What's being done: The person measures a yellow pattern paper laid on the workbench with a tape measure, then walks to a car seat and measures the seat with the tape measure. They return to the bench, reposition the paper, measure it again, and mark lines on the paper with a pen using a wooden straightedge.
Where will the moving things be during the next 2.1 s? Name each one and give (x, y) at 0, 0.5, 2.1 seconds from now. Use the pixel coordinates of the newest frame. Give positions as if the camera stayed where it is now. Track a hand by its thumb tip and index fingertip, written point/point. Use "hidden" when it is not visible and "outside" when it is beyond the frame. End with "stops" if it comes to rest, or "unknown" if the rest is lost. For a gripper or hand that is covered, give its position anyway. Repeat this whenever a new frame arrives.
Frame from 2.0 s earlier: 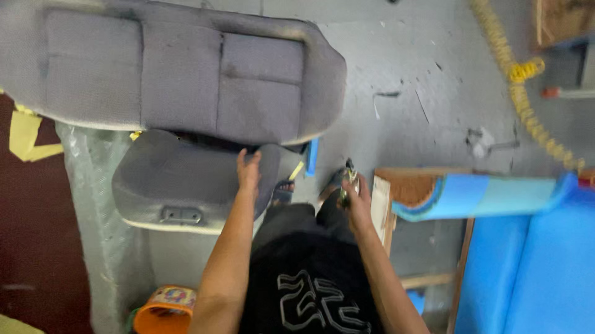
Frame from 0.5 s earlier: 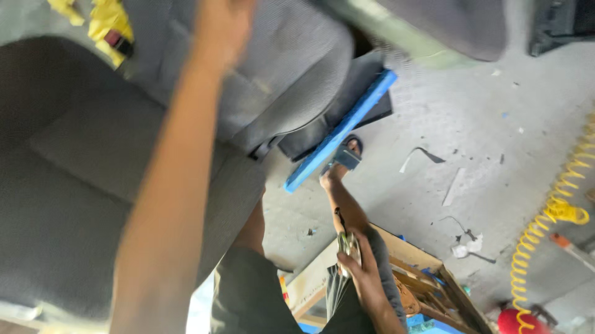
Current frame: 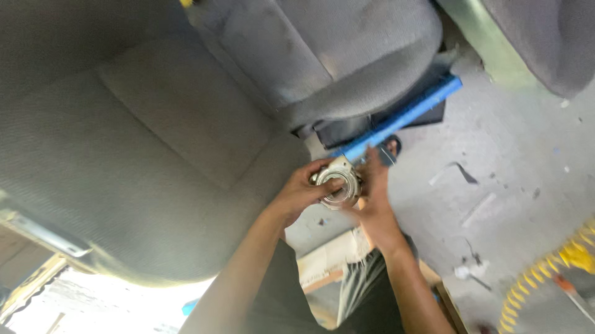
tape measure with yellow blade: (338, 184) (366, 222) (312, 141)
left hand: (342, 183)/(340, 163) (351, 212)/(354, 192) unknown
right hand: (334, 203)/(368, 149) (360, 219)/(352, 190) (294, 111)/(299, 129)

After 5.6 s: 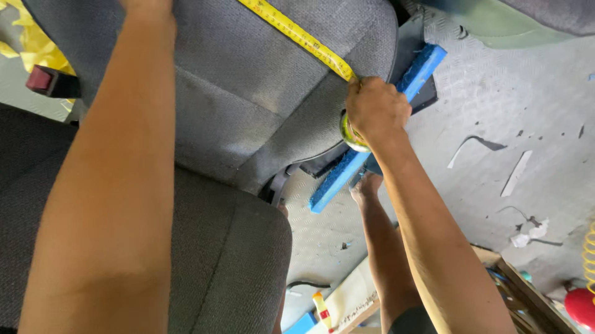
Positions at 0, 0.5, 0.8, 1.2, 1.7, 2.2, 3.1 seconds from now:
tape measure with yellow blade: (355, 132) (355, 131) (355, 134) (320, 195) (296, 214) stops
right hand: (347, 69)/(363, 84) (343, 70)/(361, 85) (340, 72)/(357, 88) (298, 150)/(312, 158) (269, 175)/(286, 182) (266, 175)/(285, 180) (258, 183)/(278, 187)

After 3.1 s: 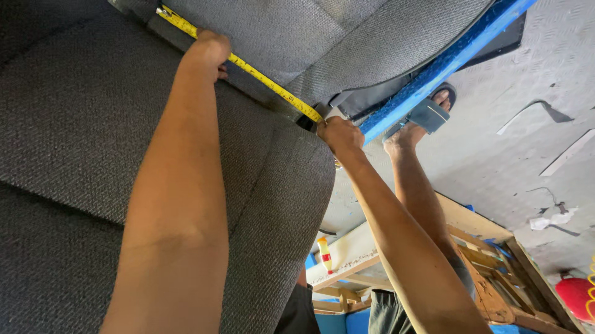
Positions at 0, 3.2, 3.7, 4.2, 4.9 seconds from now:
tape measure with yellow blade: (336, 144) (415, 79) (450, 249) outside outside
right hand: (303, 105)/(322, 116) outside/(418, 8) (406, 176)/(410, 173) outside outside

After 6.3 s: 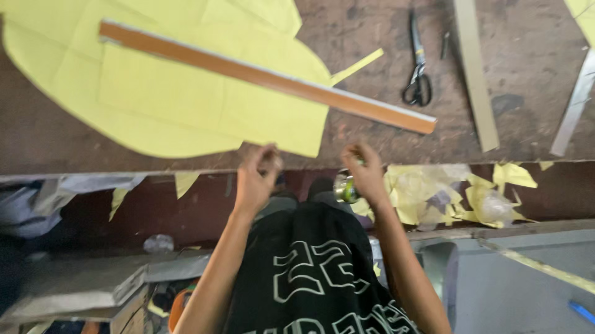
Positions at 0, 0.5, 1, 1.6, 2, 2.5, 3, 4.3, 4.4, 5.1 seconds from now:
tape measure with yellow blade: (347, 186) (310, 175) (323, 184) (301, 176) (302, 181) (303, 182) (303, 183) (302, 190) stops
wooden straightedge with white edge: (268, 76) (268, 76) (268, 76) (268, 76) (268, 76) (268, 76) (323, 99) (318, 108) stops
left hand: (280, 165)/(275, 147) (318, 168)/(295, 153) (339, 186)/(307, 159) (312, 183)/(294, 156) (314, 184)/(295, 161) (315, 187)/(296, 166) (314, 188)/(295, 168) (310, 195)/(295, 174) stops
right hand: (343, 154)/(345, 151) (299, 150)/(295, 143) (329, 165)/(322, 166) (307, 82)/(306, 79) (309, 85)/(309, 81) (310, 79)/(308, 76) (333, 114)/(327, 86) (334, 121)/(326, 98) (329, 116)/(325, 95) (322, 120)/(319, 94)

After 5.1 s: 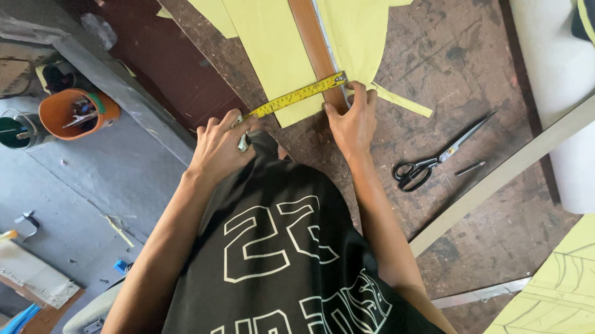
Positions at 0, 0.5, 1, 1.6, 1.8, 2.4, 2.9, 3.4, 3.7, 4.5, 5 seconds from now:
tape measure with yellow blade: (242, 137) (242, 137) (242, 137) (241, 136) (241, 137) (199, 75) outside outside outside outside outside
wooden straightedge with white edge: (334, 95) (328, 75) (334, 86) (334, 91) (333, 92) (327, 73) outside outside outside stops
left hand: (245, 151)/(255, 119) (248, 151)/(257, 119) (246, 151)/(256, 121) (244, 149)/(254, 120) (244, 149)/(254, 119) (212, 86)/(212, 46) outside outside outside outside outside
right hand: (325, 106)/(350, 84) (326, 106)/(348, 88) (327, 104)/(349, 88) (328, 104)/(350, 88) (328, 105)/(350, 89) (328, 106)/(350, 90) (338, 63)/(351, 54) outside outside outside outside

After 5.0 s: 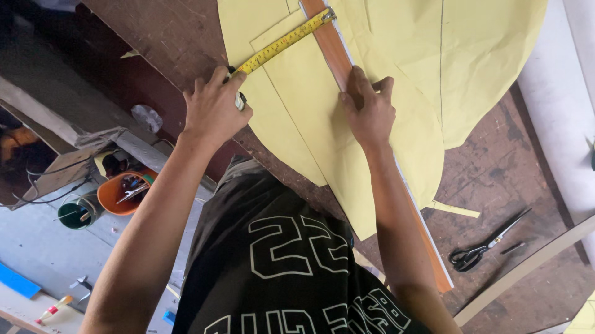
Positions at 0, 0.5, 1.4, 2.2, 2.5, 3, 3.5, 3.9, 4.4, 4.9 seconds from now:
tape measure with yellow blade: (238, 96) (239, 96) (217, 66) (198, 42) stops
wooden straightedge with white edge: (372, 133) (371, 135) (377, 141) (380, 149) (368, 144) (367, 145) (371, 157) (366, 155) (373, 159) (369, 153)
left hand: (245, 110)/(241, 74) (246, 110)/(241, 74) (231, 77)/(210, 19) (340, 79)/(318, 18) (324, 74)/(309, 13) (308, 62)/(302, 1) (313, 70)/(317, 20) (300, 67)/(305, 11) (321, 78)/(308, 3) (326, 77)/(310, 6)
right hand: (341, 95)/(356, 64) (341, 94)/(356, 62) (339, 91)/(356, 59) (343, 81)/(362, 50) (355, 116)/(382, 88) (404, 236)/(424, 223) (402, 235)/(420, 225) (398, 235)/(416, 224) (400, 228)/(426, 212) (390, 225)/(412, 209)

